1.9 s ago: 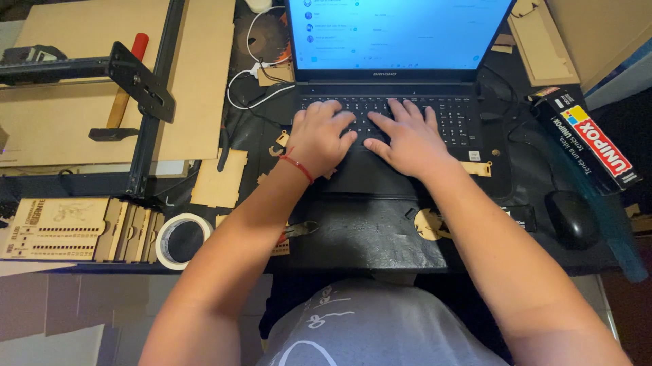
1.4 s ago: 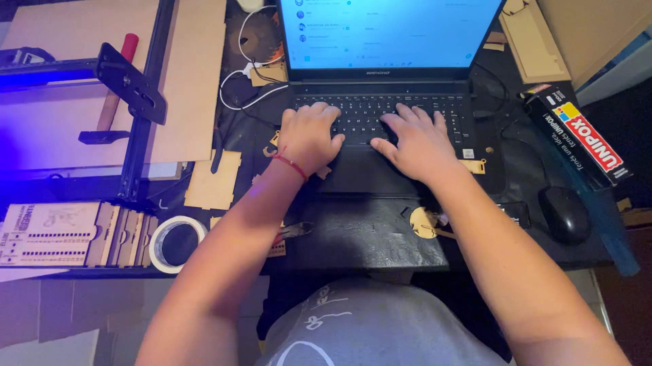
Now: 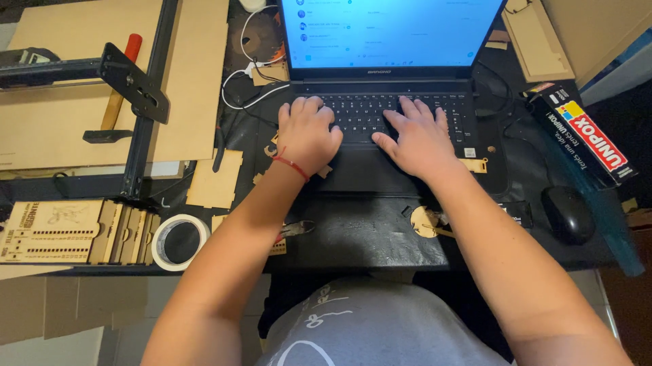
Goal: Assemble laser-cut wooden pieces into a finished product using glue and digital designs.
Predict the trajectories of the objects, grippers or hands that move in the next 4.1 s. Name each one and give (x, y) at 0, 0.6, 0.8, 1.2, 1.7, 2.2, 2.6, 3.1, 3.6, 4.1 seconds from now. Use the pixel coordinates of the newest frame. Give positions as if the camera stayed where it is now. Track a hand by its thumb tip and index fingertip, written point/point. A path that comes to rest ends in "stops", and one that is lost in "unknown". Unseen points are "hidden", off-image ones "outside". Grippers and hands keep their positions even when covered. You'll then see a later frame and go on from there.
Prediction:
left hand: (336, 127)/(332, 118) (337, 133)/(331, 119) (337, 133)/(330, 119) (338, 134)/(331, 120) (337, 134)/(330, 120) (339, 134)/(333, 112) (355, 131)/(344, 112) (248, 135)/(234, 113) (180, 204)/(186, 183) (209, 206)/(185, 206)
right hand: (375, 132)/(385, 114) (373, 132)/(385, 111) (373, 131)/(384, 111) (373, 135)/(383, 110) (372, 145)/(377, 132) (372, 144)/(376, 134) (368, 141)/(377, 116) (378, 149)/(381, 124) (428, 135)/(415, 94) (438, 226)/(436, 183)

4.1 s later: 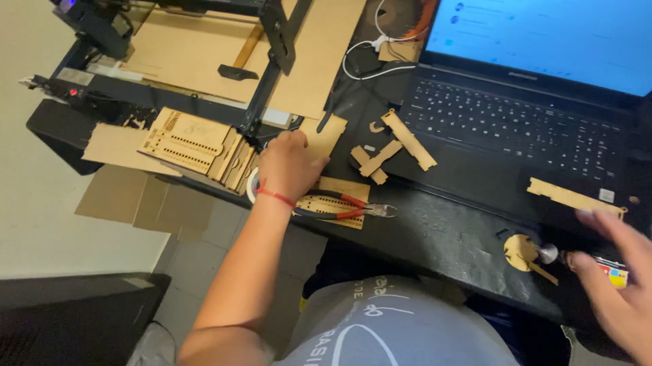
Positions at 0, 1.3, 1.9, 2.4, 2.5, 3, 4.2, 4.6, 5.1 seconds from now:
rectangular tabbed wooden panel: (319, 139) (320, 139) (324, 145) (318, 152) (318, 154) (492, 297) (521, 259) (534, 258) (549, 267)
left hand: (325, 158)/(303, 151) (320, 168)/(308, 148) (329, 172)/(311, 151) (317, 187)/(300, 158) (315, 200)/(303, 168) (438, 276)/(457, 285) (459, 238)/(462, 241) (508, 268)/(510, 204) (501, 259)/(518, 215)
right hand: (579, 255)/(596, 207) (604, 330)/(606, 288) (601, 327)/(602, 285) (593, 323)/(595, 284) (590, 324)/(594, 286) (525, 313)/(511, 304) (542, 292)/(546, 281) (551, 292)/(553, 284) (556, 310)/(555, 296)

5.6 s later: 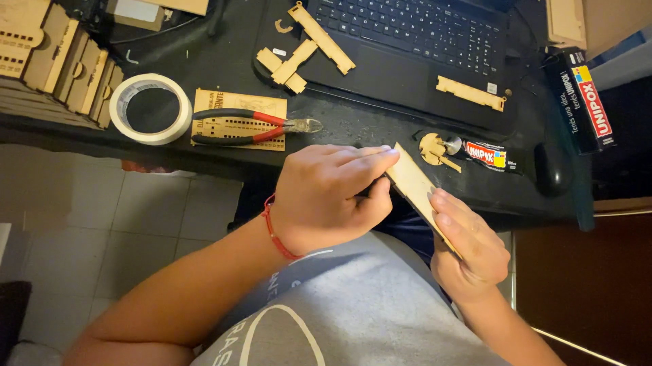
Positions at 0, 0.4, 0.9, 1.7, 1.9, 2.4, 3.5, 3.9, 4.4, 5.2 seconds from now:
rectangular tabbed wooden panel: (423, 198) (409, 204) (377, 176) (339, 153) stops
small wooden glue stick: (451, 165) (451, 165) (451, 165) (451, 165) (451, 165) (451, 165) (442, 157) (440, 159) (445, 154) (435, 144)
left hand: (377, 174)/(395, 159) (352, 177)/(365, 174) (327, 205)/(330, 212) (348, 194)/(355, 201) (360, 195)/(362, 199) (410, 190)/(416, 173) (406, 183)/(410, 170) (407, 186)/(413, 173) stops
right hand: (438, 221)/(438, 217) (422, 226)/(421, 222) (398, 177)/(402, 157) (483, 172)/(481, 157) (480, 190)/(484, 174) (470, 182)/(472, 171) (439, 186)/(438, 182) (438, 192)/(439, 187) (442, 186)/(441, 181) (439, 179)/(439, 172)

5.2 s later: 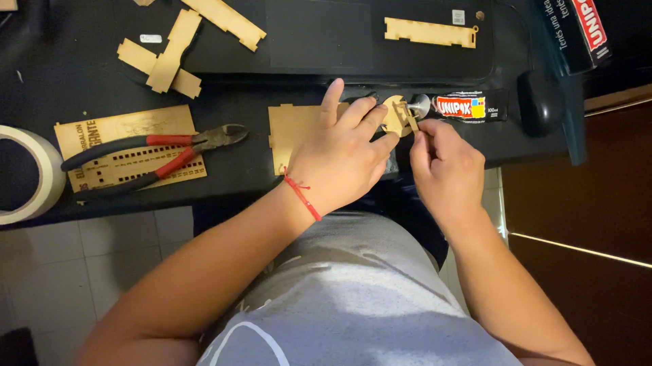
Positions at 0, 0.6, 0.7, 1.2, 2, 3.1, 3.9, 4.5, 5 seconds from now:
small wooden glue stick: (412, 121) (417, 132) (415, 129) (413, 120) (431, 122) (609, 71) (583, 85) (577, 145) outside
long notched wooden strip: (226, 17) (226, 17) (226, 17) (226, 17) (226, 17) (226, 17) (226, 17) outside (542, 25)
left hand: (384, 150)/(391, 138) (385, 150)/(391, 138) (385, 149)/(392, 138) (386, 150)/(388, 142) (385, 153)/(388, 144) (395, 205)/(398, 215) outside outside (370, 58)/(365, 70)
right hand: (421, 134)/(419, 125) (426, 141)/(425, 135) (425, 140)/(424, 134) (424, 131)/(420, 123) (446, 129)/(435, 135) (630, 76)/(634, 76) (586, 115)/(576, 106) (586, 148)/(581, 149) outside

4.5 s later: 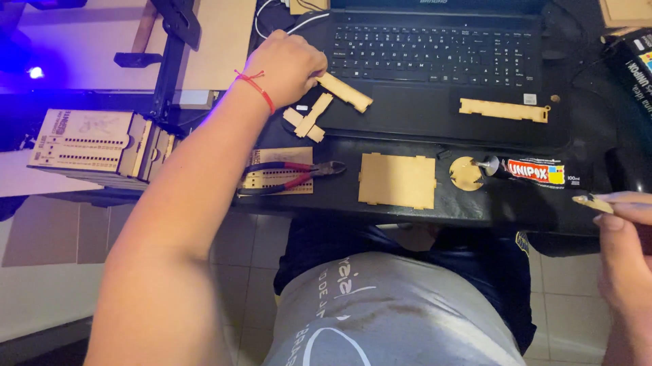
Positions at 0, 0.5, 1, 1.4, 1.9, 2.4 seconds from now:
small wooden glue stick: (594, 204) (632, 227) (581, 219) (581, 207) (554, 200) (544, 223)
long notched wooden strip: (340, 89) (424, 103) (524, 172) (532, 176) (541, 175) (545, 173)
left hand: (310, 74)/(308, 80) (383, 120)/(383, 127) (454, 200)/(462, 232) (462, 212)/(440, 242) (464, 216)/(436, 245) (470, 215)/(430, 239)
right hand: (611, 211)/(608, 211) (645, 233)/outside (597, 233)/(606, 224) (591, 220)/(595, 208) (569, 218)/(571, 205) (558, 234)/(557, 223)

